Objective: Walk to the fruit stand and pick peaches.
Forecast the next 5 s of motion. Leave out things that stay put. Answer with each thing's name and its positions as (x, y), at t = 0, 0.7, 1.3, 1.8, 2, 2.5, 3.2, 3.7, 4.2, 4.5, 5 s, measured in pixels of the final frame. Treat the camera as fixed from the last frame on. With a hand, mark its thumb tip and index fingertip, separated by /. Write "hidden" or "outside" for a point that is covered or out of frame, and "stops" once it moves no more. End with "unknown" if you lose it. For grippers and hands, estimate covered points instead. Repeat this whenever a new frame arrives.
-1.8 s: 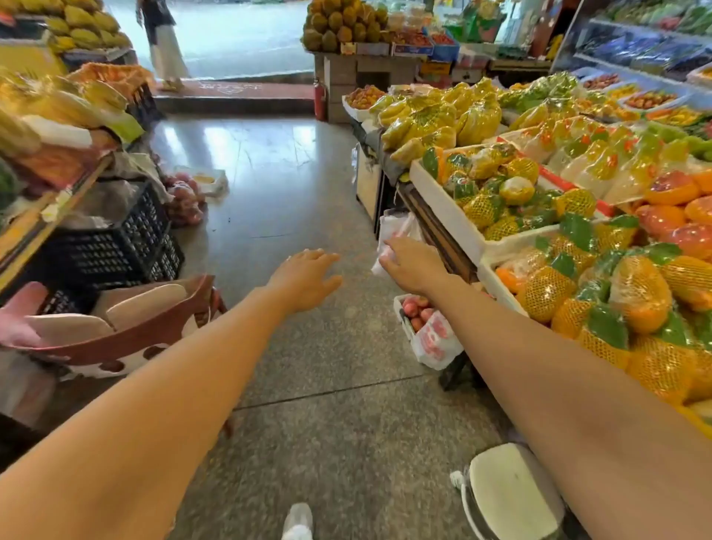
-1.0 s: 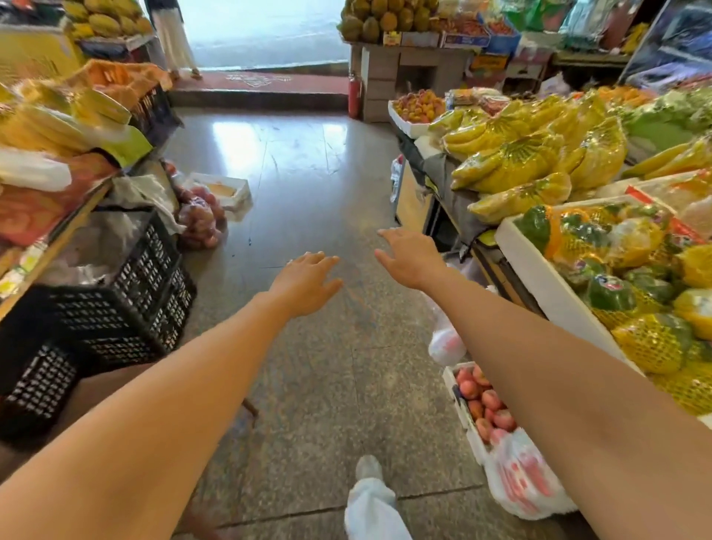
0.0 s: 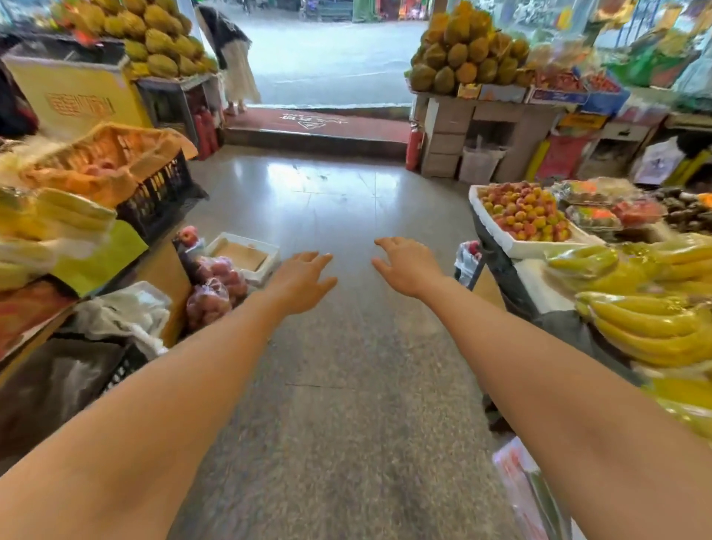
large dark red peach: hidden hidden hidden hidden hidden hidden (103, 177) (103, 177) (103, 177) (105, 178) (99, 158)
left hand: (337, 275)/(330, 250) (321, 154)/(315, 146) (291, 114)/(285, 109) (254, 96)/(245, 93) (226, 89)/(214, 93) (160, 113)/(145, 115) (161, 139)/(152, 147) (133, 146)/(115, 149) (118, 163)/(99, 164) (112, 166)/(97, 168) (108, 140)/(86, 144)
right hand: (373, 257)/(377, 238) (334, 141)/(333, 136) (300, 105)/(299, 102) (260, 86)/(257, 86) (226, 86)/(219, 85) (154, 104)/(142, 106) (148, 132)/(136, 137) (119, 138)/(103, 142) (117, 162)/(92, 164) (120, 165)/(85, 169) (94, 140)/(82, 153)

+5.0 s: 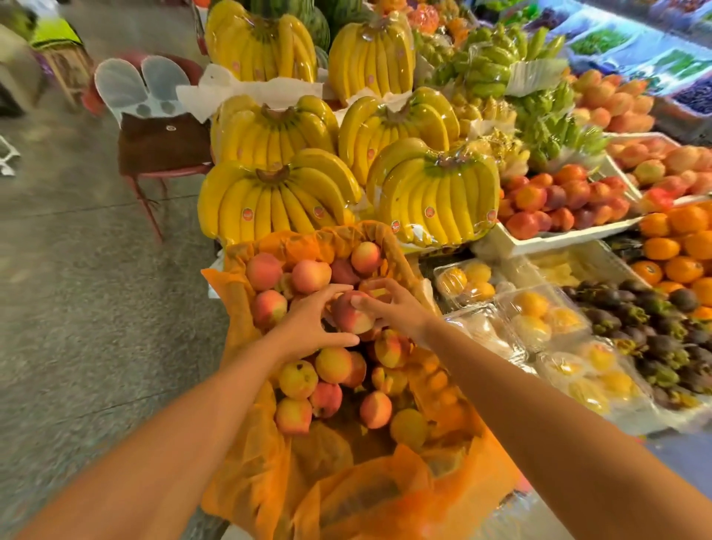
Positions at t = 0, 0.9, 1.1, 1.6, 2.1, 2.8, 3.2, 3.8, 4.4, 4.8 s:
large dark red peach: (353, 313) (251, 287) (253, 286) (280, 309) (302, 335) (295, 363) (293, 354) (300, 362) (321, 387) (328, 445)
pink-red peach: (310, 276) (307, 273) (307, 270) (337, 279) (355, 325) (350, 398) (335, 443) (342, 432) stops
left hand: (360, 339)/(356, 287) (236, 278)/(251, 288) (244, 281)/(254, 282) (294, 334)/(290, 290) (323, 374)/(315, 305) (303, 379)/(290, 346) (301, 370)/(281, 336) (308, 379)/(297, 344) (309, 383)/(302, 351) (280, 363)/(275, 334)
right hand: (353, 300)/(363, 289) (297, 294)/(302, 260) (293, 282)/(308, 256) (344, 257)/(319, 278) (358, 355)/(336, 296) (351, 408)/(338, 383) (340, 449)/(328, 429) (341, 422)/(334, 415) (318, 371)/(311, 374) (318, 458)/(316, 430)

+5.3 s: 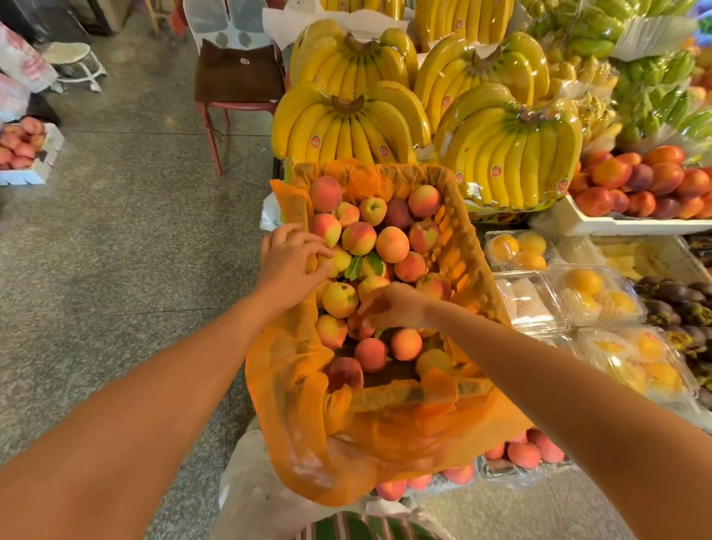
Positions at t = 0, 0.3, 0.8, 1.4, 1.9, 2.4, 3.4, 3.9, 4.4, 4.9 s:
yellow peach with dark spot: (339, 299) (339, 299) (346, 298) (353, 295) (374, 266) (374, 238) (378, 256) (406, 259) (481, 300) (493, 384)
yellow-orange blushed peach: (373, 287) (373, 287) (392, 277) (407, 271) (419, 261) (426, 265) (402, 377) (402, 377) hidden hidden
left hand: (331, 262)/(331, 256) (355, 265)/(355, 253) (346, 294)/(338, 284) (361, 301)/(344, 279) (377, 272)/(377, 253) (370, 220)/(368, 229) (375, 258)/(377, 238) (400, 283)/(389, 236) (452, 306)/(447, 262) (410, 405)/(371, 390)
right hand: (362, 325)/(360, 315) (382, 283)/(384, 264) (388, 290)/(392, 262) (409, 285)/(403, 257) (421, 275)/(416, 247) (427, 242)/(409, 262) (401, 247)/(381, 276) (402, 265)/(401, 252) (443, 291)/(442, 265) (434, 377)/(423, 322)

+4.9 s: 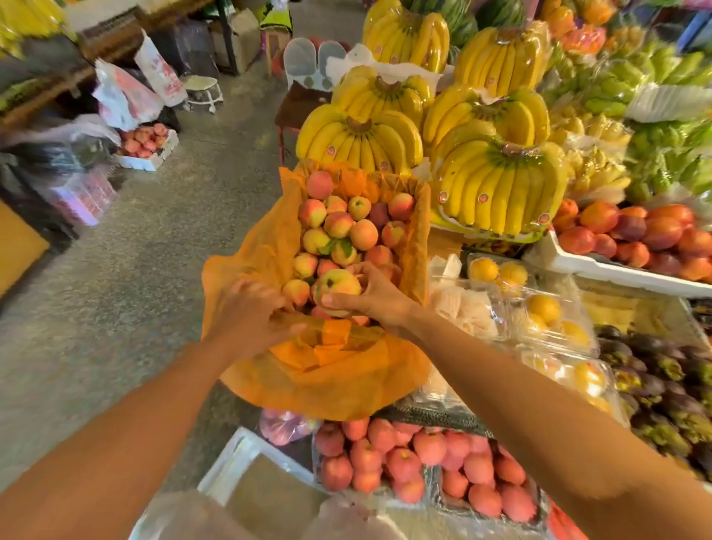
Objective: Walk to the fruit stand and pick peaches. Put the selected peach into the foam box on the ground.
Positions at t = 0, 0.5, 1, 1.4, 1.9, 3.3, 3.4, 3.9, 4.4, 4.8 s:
yellow peach with dark spot: (338, 293) (295, 306) (178, 410) (221, 481) (243, 524) outside stops
left hand: (304, 326)/(289, 319) (260, 337)/(276, 303) (178, 408)/(208, 368) (176, 500)/(189, 480) outside/(214, 520) (135, 402)/(149, 396) (147, 382)/(157, 374) (237, 315)/(253, 297) (282, 262)/(281, 255) (294, 245)/(294, 232)
right hand: (321, 302)/(342, 276) (286, 308)/(318, 290) (174, 414)/(210, 388) (208, 489)/(230, 473) (234, 531)/(249, 515) (156, 423)/(159, 425) (162, 392)/(161, 395) (292, 316)/(301, 315) (339, 279)/(340, 278) (328, 286)/(325, 269)

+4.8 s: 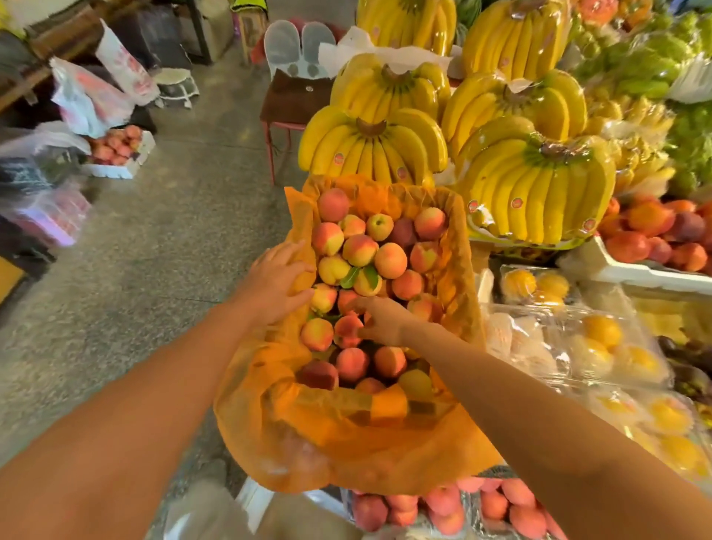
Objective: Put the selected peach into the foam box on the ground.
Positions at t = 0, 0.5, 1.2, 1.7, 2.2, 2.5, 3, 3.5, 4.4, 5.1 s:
red blemished peach: (348, 331) (347, 327) (347, 332) (350, 294) (369, 298) (358, 337) (313, 434) outside outside outside
left hand: (317, 291)/(313, 269) (309, 281)/(316, 277) (307, 275)/(316, 275) (305, 275)/(315, 263) (305, 301)/(309, 268) (299, 345)/(293, 304) (265, 413)/(274, 370) outside outside outside
right hand: (358, 331)/(351, 307) (346, 341)/(346, 308) (344, 341)/(342, 318) (354, 290)/(345, 286) (365, 310)/(360, 285) (356, 356)/(350, 322) (295, 456)/(321, 394) outside outside outside

